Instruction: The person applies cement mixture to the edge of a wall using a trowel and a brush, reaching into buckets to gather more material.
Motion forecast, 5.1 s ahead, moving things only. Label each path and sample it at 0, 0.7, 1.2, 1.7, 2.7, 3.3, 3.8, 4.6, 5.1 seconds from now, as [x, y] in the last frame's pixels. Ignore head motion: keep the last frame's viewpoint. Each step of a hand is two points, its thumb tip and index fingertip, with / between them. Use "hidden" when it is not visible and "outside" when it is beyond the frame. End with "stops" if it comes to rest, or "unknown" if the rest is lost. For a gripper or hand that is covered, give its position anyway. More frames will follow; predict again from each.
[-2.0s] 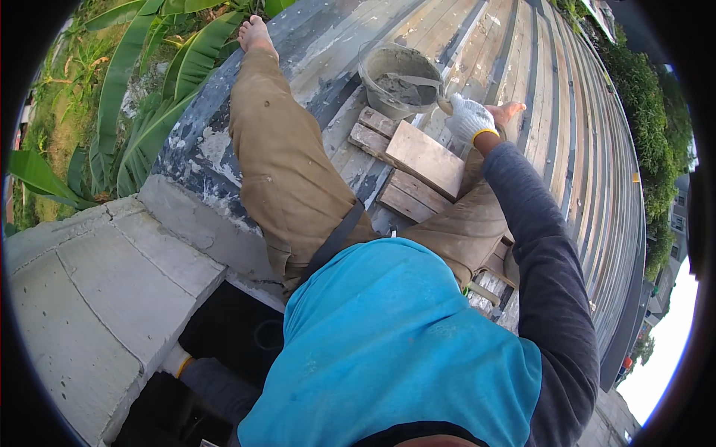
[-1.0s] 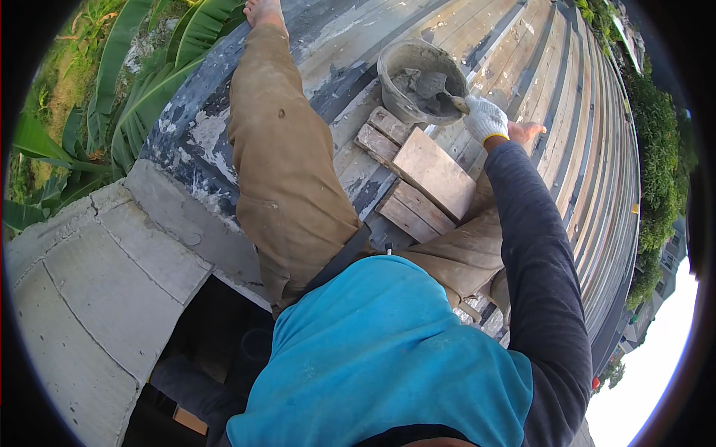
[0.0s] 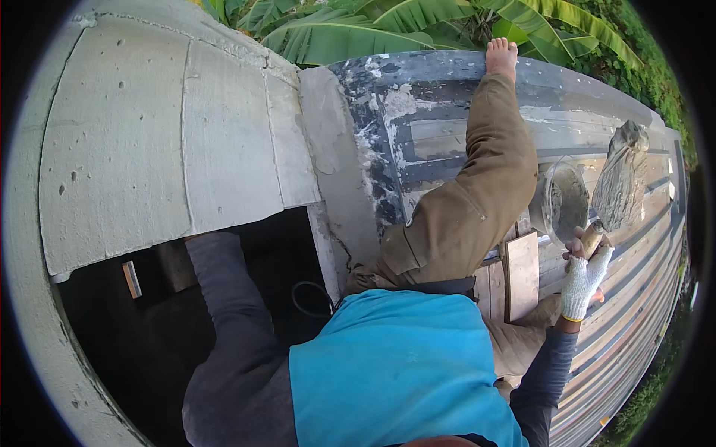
wooden-handled trowel: [611, 201] [334, 164] [334, 188] [331, 176] [317, 208] [312, 160] [329, 207] [317, 225] [325, 203]
left hand: [329, 39]/[316, 27] [178, 204]/[175, 193] [200, 243]/[203, 234] [347, 178]/[357, 180] [325, 221]/[327, 229] [321, 159]/[326, 165] [331, 208]/[351, 216] [317, 233]/[324, 246] [335, 218]/[332, 226]
right hand: [576, 231]/[587, 225] [364, 192]/[361, 167] [368, 229]/[365, 190] [358, 231]/[358, 198] [528, 221]/[549, 196] [545, 230]/[563, 211] [546, 234]/[564, 216] [557, 242]/[573, 224] [542, 238]/[558, 220]

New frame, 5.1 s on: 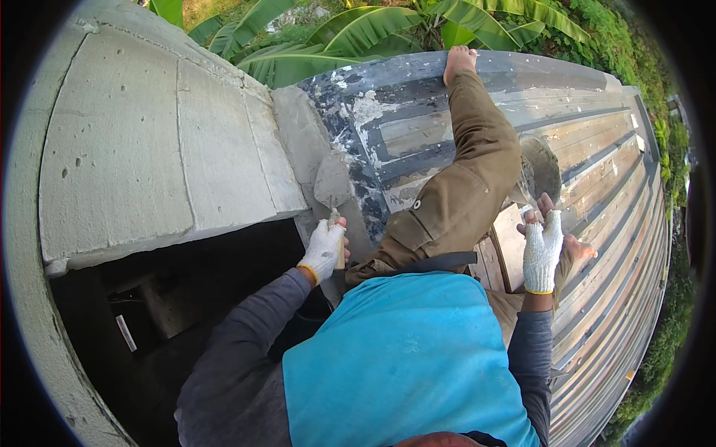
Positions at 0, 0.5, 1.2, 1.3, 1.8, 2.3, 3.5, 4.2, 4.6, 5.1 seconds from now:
wooden-handled trowel: [333, 203] [326, 220] [370, 140] [373, 119] [332, 158] [329, 155] [342, 180] [346, 189] [374, 172] [580, 156]
left hand: [344, 215]/[340, 226] [334, 228]/[336, 239] [387, 173]/[387, 173] [394, 158]/[400, 154] [235, 246]/[179, 245] [226, 225]/[179, 233] [234, 225]/[190, 224] [218, 233]/[172, 238] [218, 224]/[175, 235] [295, 174]/[264, 147]
right hand: [533, 207]/[544, 193] [529, 207]/[541, 193] [408, 184]/[414, 149] [386, 166]/[396, 132] [343, 178]/[350, 170] [337, 172]/[344, 171] [376, 185]/[363, 171] [384, 195]/[366, 180] [412, 165]/[400, 157] [569, 197]/[578, 200]

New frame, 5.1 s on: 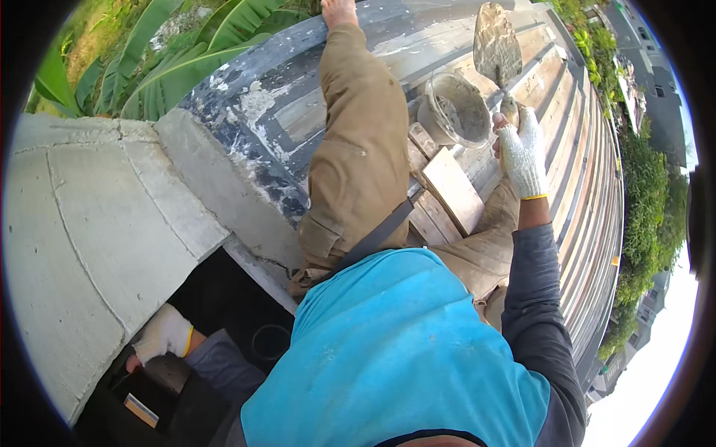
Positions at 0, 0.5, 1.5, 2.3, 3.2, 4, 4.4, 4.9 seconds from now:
wooden-handled trowel: [500, 74] [472, 143] [466, 172] [464, 146] [487, 129] [496, 86] [233, 159] [246, 240]
left hand: [179, 232]/[141, 214] outside outside outside outside [249, 25]/[247, 15] [146, 379]/[113, 330] [238, 235]/[265, 225]
right hand: [498, 121]/[509, 121] [462, 174]/[474, 166] [462, 202]/[471, 181] [473, 149]/[464, 153] [511, 144]/[508, 141] [506, 138]/[512, 114] [283, 150]/[264, 132] [252, 236]/[256, 242]

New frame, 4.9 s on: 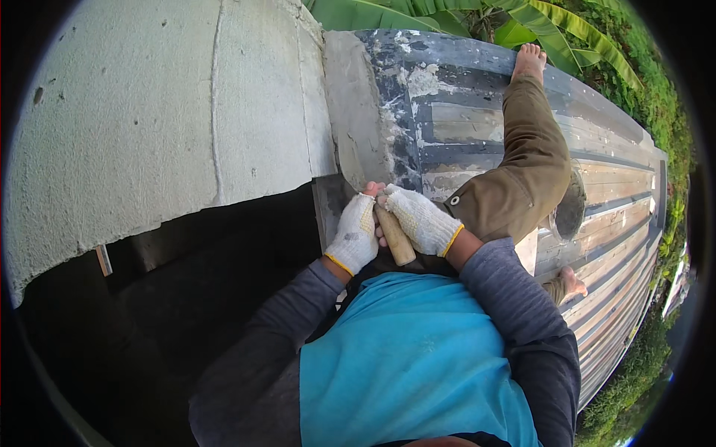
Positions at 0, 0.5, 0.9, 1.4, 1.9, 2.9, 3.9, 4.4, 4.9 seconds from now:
wooden-handled trowel: [367, 192] [354, 186] [355, 184] [337, 187] [367, 161] [357, 161] [363, 168] [415, 138] [367, 67]
left hand: [363, 183]/[389, 192] [352, 181]/[365, 182] [354, 180]/[368, 181] [277, 212]/[289, 205] [198, 221]/[187, 158] [186, 235]/[186, 149] [192, 221]/[182, 163] [408, 179]/[412, 174] [380, 64]/[382, 73]
right hand: [381, 194]/[374, 200] [384, 222]/[390, 212] [383, 224]/[391, 211] [351, 232]/[366, 206] [375, 204]/[396, 190] [376, 200]/[394, 191] [382, 201]/[394, 190] [427, 198]/[440, 165] [557, 242]/[571, 224]

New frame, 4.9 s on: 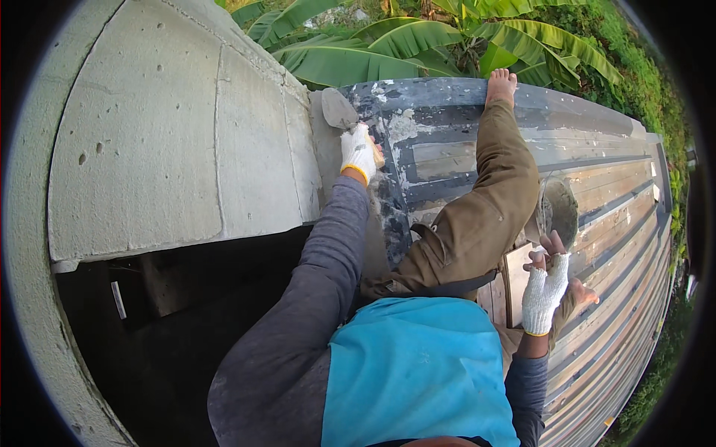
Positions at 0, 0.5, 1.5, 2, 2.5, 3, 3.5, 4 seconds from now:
wooden-handled trowel: [350, 123] [342, 123] [347, 126] [360, 124] [351, 121] [365, 187] [354, 170] [460, 143]
left hand: [361, 120]/[365, 127] [349, 120]/[354, 124] [350, 118]/[357, 128] [367, 124]/[370, 131] [364, 113]/[366, 118] [386, 182]/[386, 188] [374, 167]/[372, 174] [475, 198]/[466, 180]
right hand: [537, 251]/[550, 231] [553, 286]/[565, 275] [545, 290]/[556, 278] [549, 294]/[559, 284] [544, 295]/[555, 285] [544, 301]/[553, 290] [546, 294]/[556, 284] [540, 261]/[539, 237]

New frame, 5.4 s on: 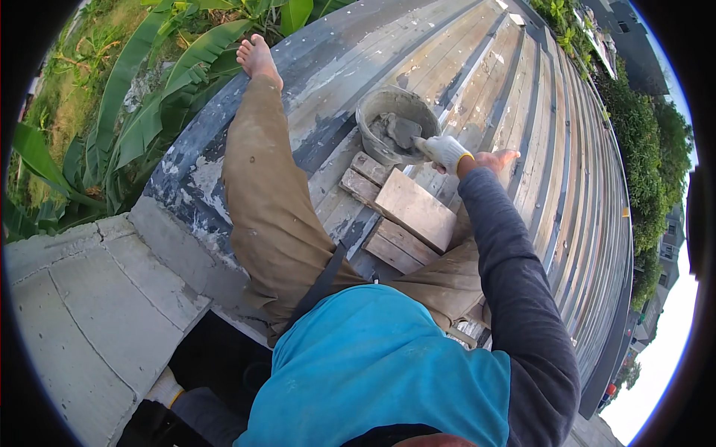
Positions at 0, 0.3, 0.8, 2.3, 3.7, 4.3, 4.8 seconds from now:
wooden-handled trowel: [414, 140] [425, 144] [445, 131] [186, 230] [240, 322] [245, 318] [232, 304]
left hand: [257, 35]/[250, 42] [272, 36]/[261, 39] [125, 334]/[123, 304] [194, 379]/[203, 364] [254, 331]/[260, 335] [257, 329]/[260, 334] [235, 311]/[246, 315]
right hand: [421, 141]/[427, 154] [445, 147]/[440, 154] [477, 157]/[468, 164] [219, 255]/[227, 242] [279, 249]/[271, 219] stops

